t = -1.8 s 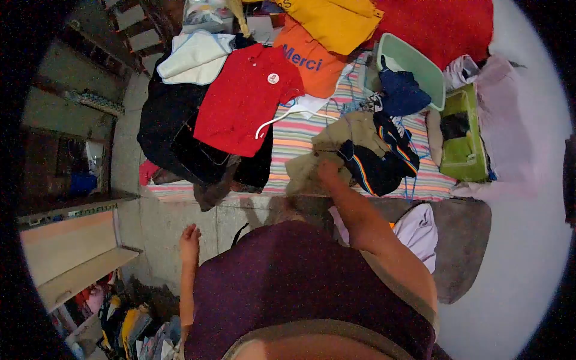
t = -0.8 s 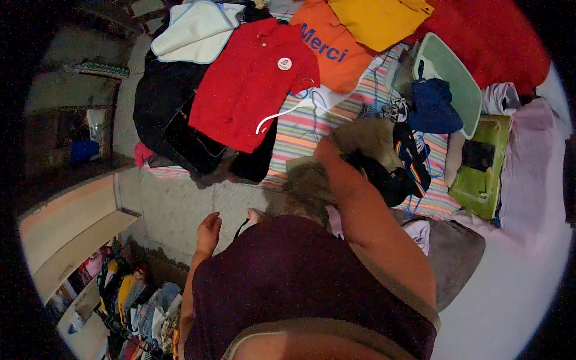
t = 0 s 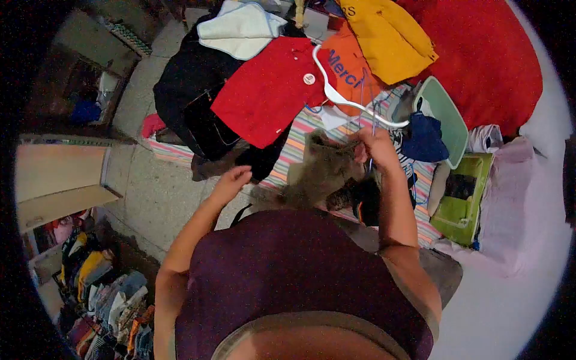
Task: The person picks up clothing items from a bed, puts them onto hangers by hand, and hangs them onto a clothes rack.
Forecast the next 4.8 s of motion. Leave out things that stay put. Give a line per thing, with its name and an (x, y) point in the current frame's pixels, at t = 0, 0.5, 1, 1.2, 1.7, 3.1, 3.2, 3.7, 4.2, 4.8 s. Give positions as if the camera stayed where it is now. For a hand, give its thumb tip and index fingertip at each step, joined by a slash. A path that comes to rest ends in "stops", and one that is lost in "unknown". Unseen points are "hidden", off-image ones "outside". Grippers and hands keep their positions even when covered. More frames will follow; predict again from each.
khaki shorts: (326, 169) (286, 169) (241, 172) (215, 183) (138, 237) (120, 335) (123, 330) (136, 322) (142, 320) (126, 322)
purple wire hanger: (369, 112) (337, 65) (418, 108) (415, 93) (226, 51) (73, 317) (83, 311) (110, 315) (113, 307) (99, 328)
white plastic hanger: (340, 97) (274, 98) (237, 171) (232, 182) (225, 199) stops
left hand: (250, 176)/(249, 169) (269, 149)/(275, 134) (209, 140)/(216, 126) (165, 154)/(171, 127) (82, 207)/(77, 179) (90, 336)/(81, 324) (98, 338)/(90, 329) (122, 344)/(112, 334) (133, 342)/(128, 337) (118, 337)/(114, 333)
right hand: (359, 132)/(355, 141) (334, 119)/(326, 129) (385, 110)/(399, 91) (384, 96)/(387, 83) (317, 81)/(288, 67) (84, 311)/(92, 308) (92, 305)/(99, 299) (106, 313)/(109, 302) (112, 308)/(111, 294) (96, 327)/(93, 317)

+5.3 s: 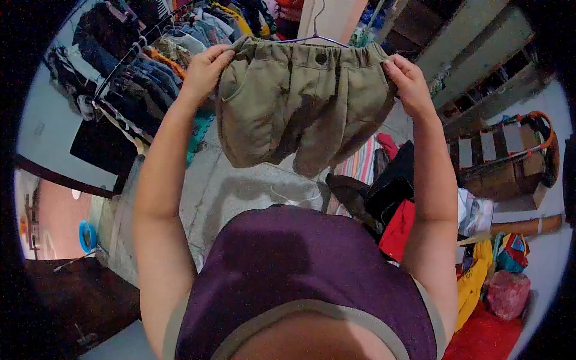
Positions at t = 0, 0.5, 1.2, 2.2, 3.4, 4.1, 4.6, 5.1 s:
khaki shorts: (304, 101) (139, 86) (242, 27) outside outside outside outside outside
purple wire hanger: (315, 38) (238, 101) (286, 28) outside outside outside hidden hidden
left hand: (232, 54)/(236, 53) (169, 101)/(186, 106) (220, 119)/(224, 115) (236, 51)/(237, 50) (214, 18)/(212, 17) outside/(212, 7) (215, 6)/(206, 12) (192, 11)/(183, 22)
right hand: (385, 65)/(381, 71) (293, 116)/(293, 111) (317, 43)/(316, 42) (314, 3)/(315, 3) outside outside outside outside

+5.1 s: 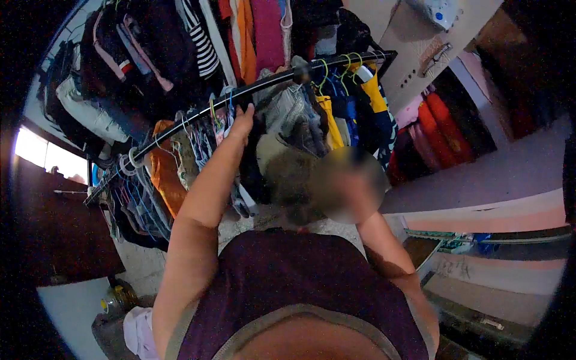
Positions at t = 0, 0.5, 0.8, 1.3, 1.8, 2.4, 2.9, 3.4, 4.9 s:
khaki shorts: (292, 175) (289, 149) (269, 127) (275, 144) (279, 149) stops
left hand: (252, 103)/(237, 108) (251, 111)/(236, 109) (263, 125)/(257, 121) (266, 105)/(266, 90) (272, 91)/(263, 79) (269, 87)/(269, 77) (266, 83)/(266, 71) (270, 88)/(269, 75) (266, 95)/(266, 78)
right hand: (332, 182)/(327, 170) (322, 160)/(323, 144) (283, 133)/(289, 124) (292, 158)/(293, 149) (335, 112)/(341, 104) (339, 109)/(347, 97) (278, 107)/(282, 86) (284, 102)/(289, 84) (278, 121)/(285, 106)

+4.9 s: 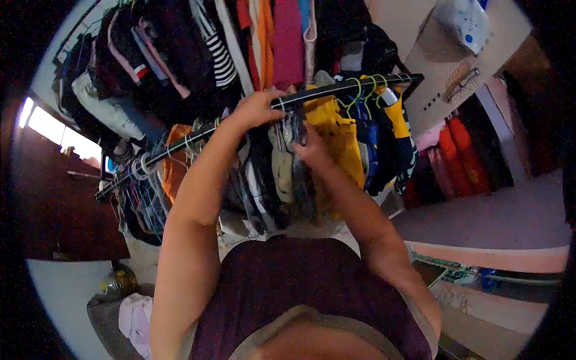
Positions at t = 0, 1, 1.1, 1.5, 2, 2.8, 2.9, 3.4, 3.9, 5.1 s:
left hand: (282, 116)/(284, 96) (249, 127)/(246, 108) (240, 130)/(235, 111) (207, 139)/(202, 122) (209, 132)/(204, 116) (245, 208)/(243, 190) (273, 238)/(279, 224) (312, 323)/(321, 321) (299, 326)/(307, 322) outside
right hand: (294, 142)/(302, 126) (310, 212)/(309, 207) (316, 220)/(315, 214) (347, 276)/(348, 274) (308, 313)/(313, 312) (235, 348)/(234, 349) (225, 355)/(226, 356) (209, 336)/(210, 337) (215, 342)/(215, 341) (176, 334)/(174, 331)

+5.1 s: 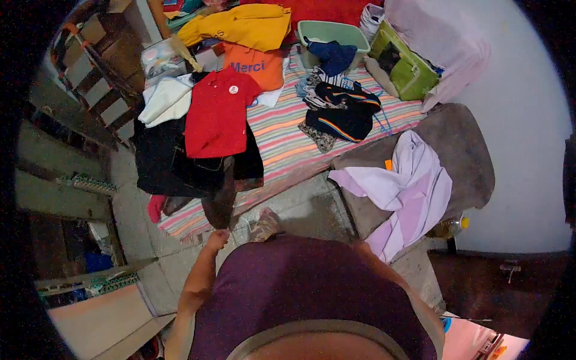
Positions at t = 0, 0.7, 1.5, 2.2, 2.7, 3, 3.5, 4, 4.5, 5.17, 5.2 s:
red polo shirt: (221, 112) (221, 112) (220, 118) (199, 94) (184, 164) (219, 227) (254, 271) (253, 272) (251, 260) (275, 245) (274, 244)
blue wire hanger: hidden hidden hidden hidden (152, 166) (173, 267) (256, 329) (258, 323) (252, 311) (305, 263) (304, 263)
left hand: (230, 234)/(229, 234) (206, 170)/(207, 173) (253, 211)/(250, 210) (246, 210)/(241, 214) (180, 234)/(164, 236) (209, 267)/(184, 294) (273, 339)/(259, 342) (265, 335)/(265, 331) (262, 327)/(258, 327) (291, 255)/(270, 253) (289, 254)/(271, 251)
right hand: (350, 248)/(353, 249) (312, 163)/(317, 163) (239, 81)/(242, 77) (211, 64)/(208, 67) (195, 102)/(192, 108) (203, 181)/(197, 185) (240, 259)/(237, 267) (231, 251)/(229, 258) (218, 237)/(216, 250) (232, 229)/(219, 235) (231, 228)/(218, 235)

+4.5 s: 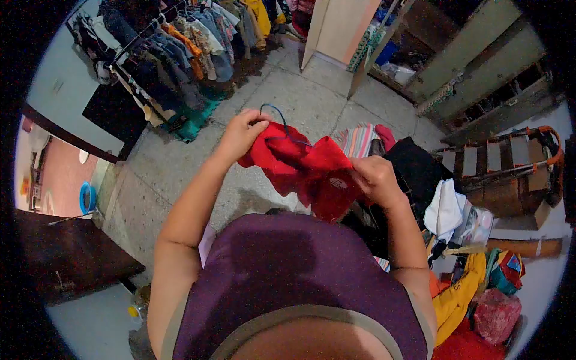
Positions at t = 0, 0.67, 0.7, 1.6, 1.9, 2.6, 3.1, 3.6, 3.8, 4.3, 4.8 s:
red polo shirt: (304, 169) (303, 198) (304, 198) (307, 181) (310, 176) (296, 184) (295, 182) (301, 171) (303, 167) (309, 167) (311, 124)
blue wire hanger: (286, 133) (283, 207) (284, 206) (302, 187) (300, 182) (299, 186) (296, 172) (302, 162) (304, 154) (318, 131) (324, 114)
left hand: (266, 124)/(267, 121) (305, 206)/(316, 194) (306, 206)/(317, 196) (300, 160)/(305, 157) (304, 158)/(309, 149) (313, 159)/(319, 154) (293, 165)/(300, 155) (288, 156)/(289, 153) (287, 143)/(290, 143) (290, 136)/(291, 127) (263, 78)/(266, 72)
right hand: (354, 172)/(351, 162) (353, 187)/(359, 176) (354, 187)/(360, 175) (348, 167)/(341, 144) (351, 160)/(343, 146) (336, 174)/(332, 160) (329, 182)/(324, 164) (338, 174)/(331, 153) (342, 167)/(334, 149) (351, 157)/(343, 136) (403, 112)/(390, 111)

